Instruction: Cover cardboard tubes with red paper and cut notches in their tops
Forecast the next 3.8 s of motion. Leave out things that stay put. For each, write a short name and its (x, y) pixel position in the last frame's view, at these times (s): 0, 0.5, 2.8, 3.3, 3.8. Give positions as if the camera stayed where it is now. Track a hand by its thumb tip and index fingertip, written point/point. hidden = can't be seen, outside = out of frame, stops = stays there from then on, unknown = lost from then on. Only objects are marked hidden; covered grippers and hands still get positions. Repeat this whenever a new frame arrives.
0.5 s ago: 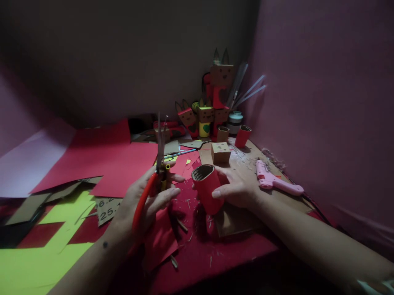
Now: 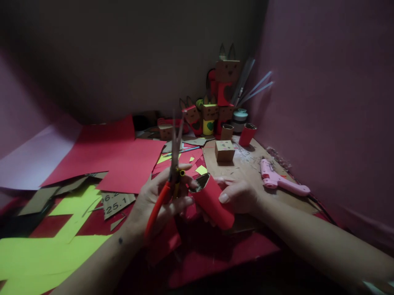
scissors with red and yellow handles: (173, 174) (179, 178) hidden hidden (166, 168)
red paper-covered tube: (212, 202) (207, 194) (223, 183) (223, 183) (220, 178)

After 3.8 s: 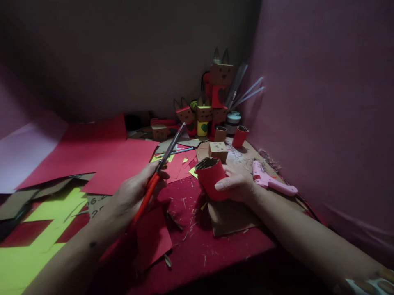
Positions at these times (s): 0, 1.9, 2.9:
scissors with red and yellow handles: (158, 170) (145, 170) (51, 186)
red paper-covered tube: (212, 179) (235, 145) (234, 144)
left hand: (158, 172)/(167, 165) (159, 181)/(165, 166) (88, 175)/(84, 174)
right hand: (216, 190)/(205, 177) (232, 137)/(240, 125) (196, 176)/(194, 181)

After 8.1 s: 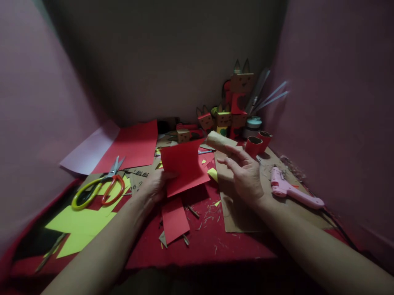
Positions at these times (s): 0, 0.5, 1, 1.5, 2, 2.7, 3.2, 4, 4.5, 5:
bare cardboard tube: (220, 142) (204, 164) (203, 166) (202, 168) (200, 171) (203, 166) (202, 167) (200, 171) (201, 163) (194, 167)
medium red paper sheet: (183, 168) (188, 173) (185, 179) stops
left hand: (183, 173)/(185, 165) (187, 178)/(191, 170) (188, 177)/(190, 176) (192, 179)/(190, 181) (186, 178)/(187, 186) (156, 189)/(150, 200) (121, 161)/(121, 171) (177, 173)/(181, 174) (193, 181)/(190, 192) (199, 187)/(193, 208)
right hand: (225, 157)/(226, 146) (215, 168)/(217, 152) (215, 171)/(214, 156) (213, 170)/(213, 159) (211, 173)/(211, 164) (215, 171)/(215, 162) (214, 170)/(213, 159) (211, 172)/(210, 159) (202, 180)/(200, 173) (198, 188)/(195, 189)

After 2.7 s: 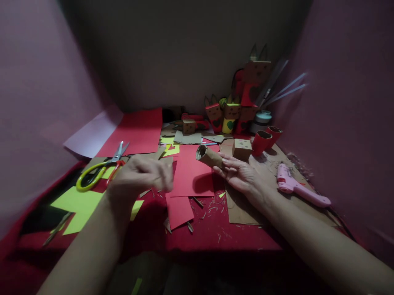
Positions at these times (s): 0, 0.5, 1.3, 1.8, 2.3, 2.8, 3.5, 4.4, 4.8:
left hand: (164, 175)/(156, 186) (128, 142)/(127, 153) (183, 162)/(186, 163) (199, 170)/(196, 182) (206, 177)/(199, 197) (209, 176)/(204, 203) (203, 175)/(197, 205) (204, 177)/(198, 207) (206, 176)/(203, 205)
right hand: (221, 162)/(221, 154) (221, 161)/(220, 151) (218, 163)/(217, 150) (209, 170)/(208, 163) (205, 177)/(202, 178) (210, 178)/(207, 182) (208, 178)/(203, 180) (208, 178)/(205, 182) (209, 179)/(207, 183)

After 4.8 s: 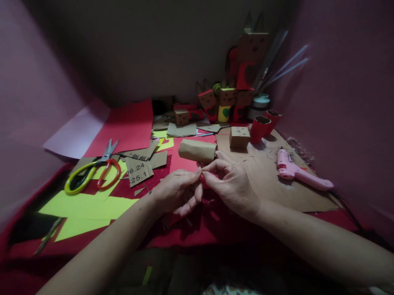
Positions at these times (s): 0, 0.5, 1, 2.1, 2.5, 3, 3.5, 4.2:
left hand: (202, 169)/(200, 199) (203, 170)/(199, 203) (201, 171)/(197, 203) (203, 175)/(196, 206) (202, 176)/(196, 207) (198, 177)/(189, 213) (200, 170)/(200, 187) (163, 178)/(160, 180)
right hand: (205, 172)/(202, 177) (207, 172)/(207, 177) (204, 171)/(201, 175) (204, 174)/(206, 180) (204, 176)/(206, 181) (201, 175)/(199, 179) (205, 174)/(199, 176) (215, 157)/(211, 153)

